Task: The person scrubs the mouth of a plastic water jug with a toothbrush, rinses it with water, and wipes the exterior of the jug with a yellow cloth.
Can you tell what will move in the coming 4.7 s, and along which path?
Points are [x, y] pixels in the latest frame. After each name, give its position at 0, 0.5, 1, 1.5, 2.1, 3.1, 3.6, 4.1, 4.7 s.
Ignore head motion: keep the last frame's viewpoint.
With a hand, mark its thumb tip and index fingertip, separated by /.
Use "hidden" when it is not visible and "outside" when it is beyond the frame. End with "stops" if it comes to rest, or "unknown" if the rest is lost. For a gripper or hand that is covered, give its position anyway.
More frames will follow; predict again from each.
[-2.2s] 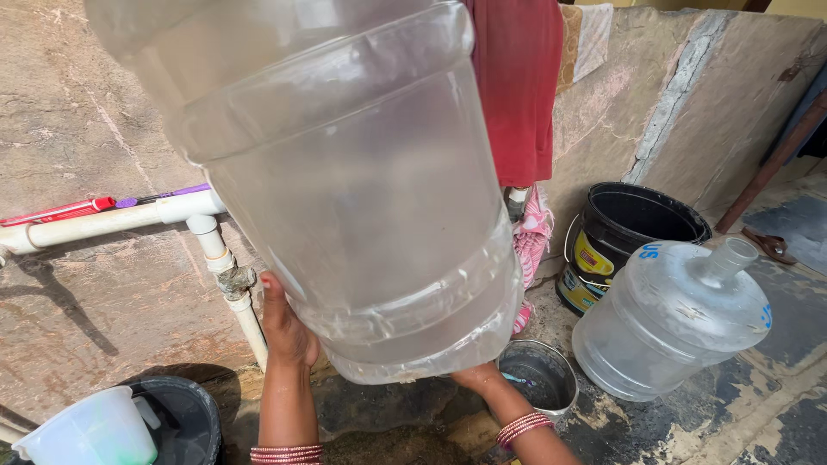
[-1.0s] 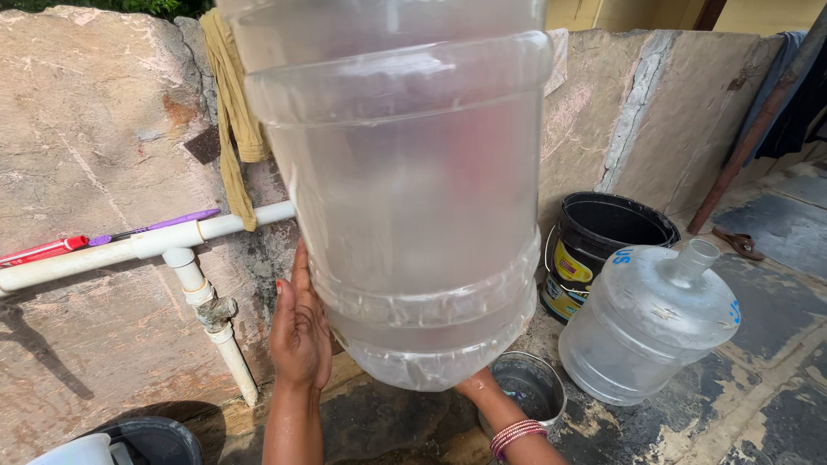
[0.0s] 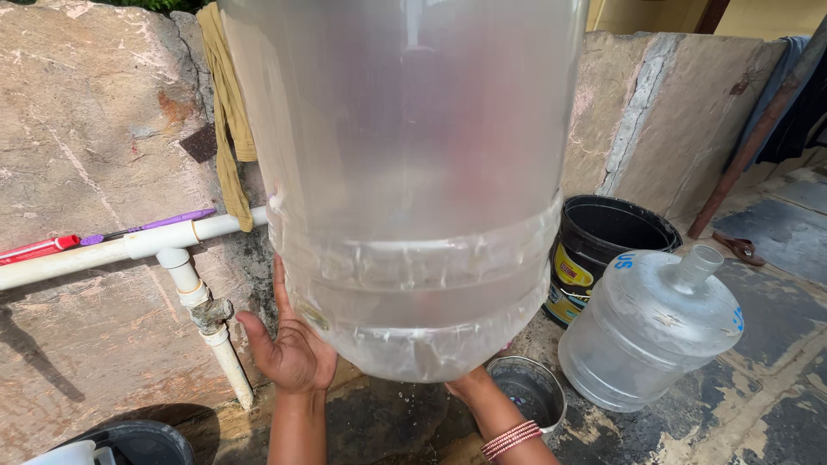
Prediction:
large clear plastic water jug: [413, 168] [567, 162] [531, 160] [473, 131] [452, 150] [366, 159] [444, 153] [400, 155] [468, 155]
left hand: [257, 312]/[306, 268] [383, 329]/[414, 318] [397, 320]/[424, 309] [392, 332]/[413, 316] [399, 341]/[407, 326] [395, 354]/[411, 326] [390, 347]/[412, 331] [244, 306]/[291, 280] [241, 298]/[280, 250]
right hand: [425, 343]/[423, 327] [429, 348]/[432, 331] [417, 353]/[422, 327] [403, 354]/[413, 319] [405, 351]/[416, 319] [398, 359]/[408, 335] [411, 348]/[419, 324] [404, 358]/[411, 333] [422, 349]/[425, 324]

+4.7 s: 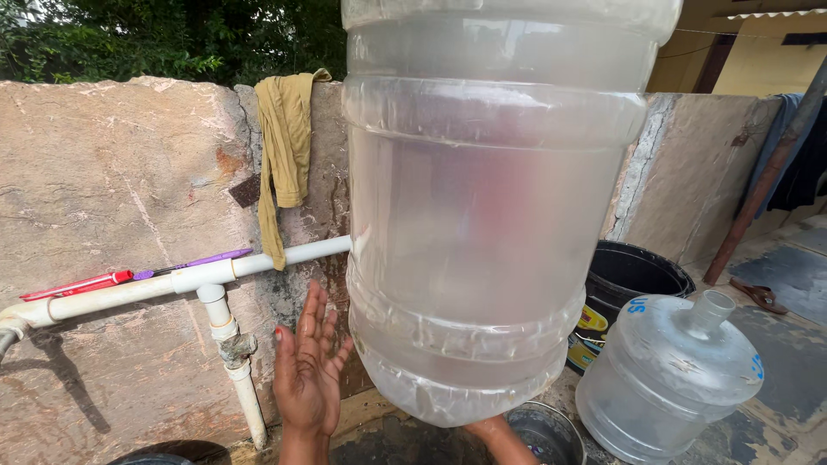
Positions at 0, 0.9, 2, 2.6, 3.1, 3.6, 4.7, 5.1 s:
large clear plastic water jug: [478, 207] [441, 221] [377, 203] [345, 220] [427, 209] outside hidden hidden
left hand: [281, 327]/[312, 288] [264, 330]/[273, 306] [326, 349]/[330, 303] [290, 343]/[314, 316] [433, 374]/[461, 332] [548, 460]/[557, 427] unknown
right hand: [437, 392]/[440, 367] [431, 410]/[427, 394] [441, 395]/[450, 354] [435, 408]/[439, 362] [618, 384]/[655, 347] outside [359, 445]/[347, 407] unknown

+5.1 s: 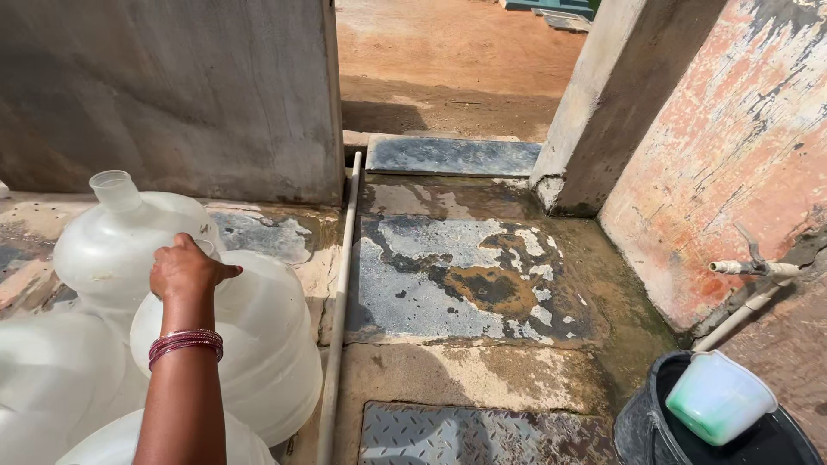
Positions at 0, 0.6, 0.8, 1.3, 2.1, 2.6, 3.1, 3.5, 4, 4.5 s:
large cloudy plastic water jug: [233, 342] [516, 201] outside outside outside outside stops
left hand: [246, 268]/[186, 238] [531, 168]/[503, 106] outside outside outside outside outside outside outside outside

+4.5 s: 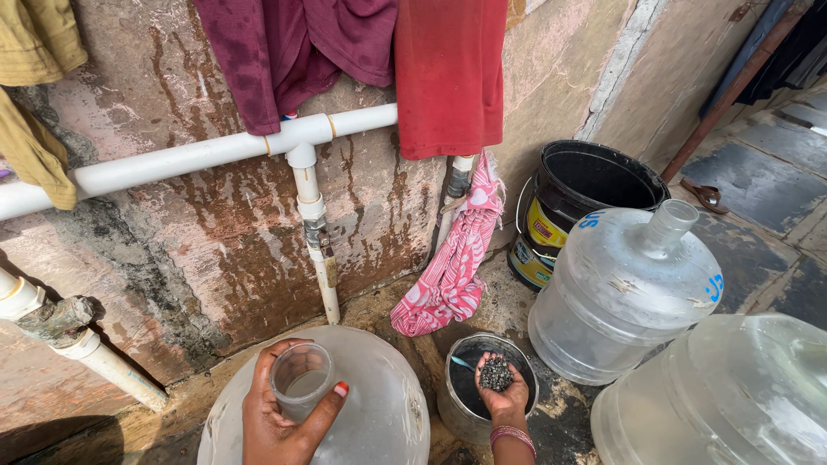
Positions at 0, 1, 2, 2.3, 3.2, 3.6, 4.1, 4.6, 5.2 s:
handful of dark gravel: [495, 373] [466, 324] [345, 321] [350, 316] [500, 290] hidden hidden hidden hidden
left hand: [338, 389]/[308, 351] [238, 351]/[307, 329] [276, 290]/[350, 306] [277, 293]/[348, 306] [306, 323]/[325, 289] [296, 344]/[328, 336] [283, 345]/[315, 345] [283, 347]/[316, 337] [289, 342]/[319, 336]
right hand: [508, 365]/[500, 351] [482, 308]/[480, 293] [364, 298]/[347, 281] [366, 288]/[343, 287] [526, 265]/[509, 272] [477, 382]/[482, 369] [469, 418]/[476, 413] [465, 402]/[462, 394] [525, 346]/[518, 352]

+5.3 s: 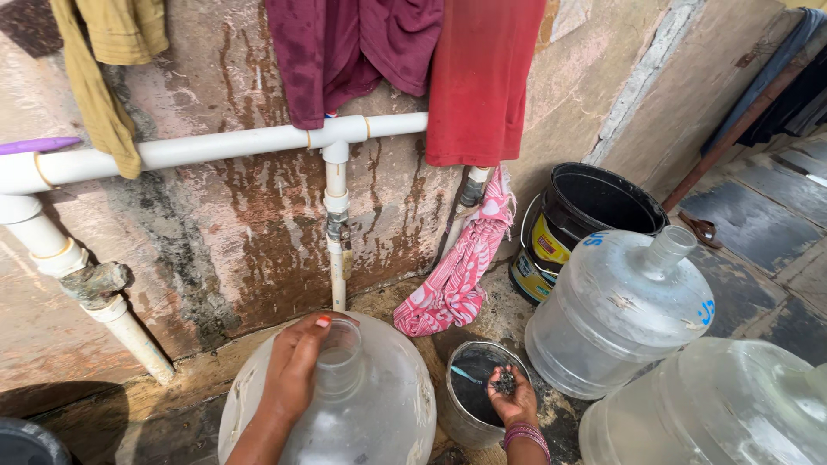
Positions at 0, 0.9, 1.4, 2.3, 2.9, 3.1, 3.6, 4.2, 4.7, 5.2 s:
handful of dark gravel: [505, 382] [466, 305] [377, 308] [341, 309] hidden hidden hidden hidden hidden hidden
purple and teal toothbrush: [467, 376] [467, 376] [467, 376] [467, 376] [467, 376] [467, 376] [460, 389] [514, 267] [341, 410] [350, 394]
left hand: [313, 320]/[343, 317] [308, 302]/[358, 306] [319, 307]/[356, 313] [298, 328]/[340, 298] [324, 336]/[353, 319] [314, 334]/[344, 306] [307, 362]/[302, 296] [383, 370]/[347, 319] outside/[350, 396] [383, 442]/[364, 375]
right hand: [515, 362]/[509, 363] [484, 290]/[473, 281] [400, 278]/[377, 281] [370, 259]/[346, 290] [548, 292]/[526, 298] [474, 391]/[476, 372] [456, 392]/[462, 374] [554, 263]/[557, 245] [320, 424]/[339, 396] [338, 414]/[348, 393]

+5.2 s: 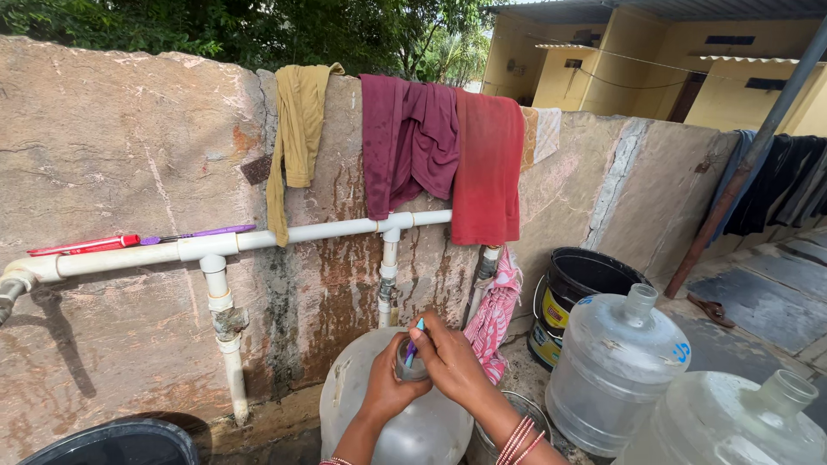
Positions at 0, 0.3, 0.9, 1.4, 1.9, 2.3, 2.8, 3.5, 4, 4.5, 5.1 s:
purple and teal toothbrush: [413, 344] [427, 334] [444, 315] [442, 323] [442, 330] [432, 362] [424, 354] [429, 331] [435, 316] [442, 317] [442, 331]
left hand: [432, 378]/[419, 342] [443, 382]/[431, 348] [435, 378]/[426, 343] [435, 381]/[421, 340] [436, 384]/[432, 345] [434, 395]/[427, 346] [421, 391]/[413, 343] [426, 384]/[427, 346] [423, 378]/[424, 339] [422, 386]/[425, 346] [430, 399]/[425, 343]
right hand: [413, 332]/[416, 329] [426, 311]/[430, 315] [456, 290]/[455, 298] [452, 300]/[450, 309] [451, 306]/[450, 313] [424, 330]/[427, 333] [414, 328]/[420, 332] [430, 300]/[434, 307] [438, 295]/[440, 303] [443, 301]/[446, 309] [437, 305]/[442, 314]

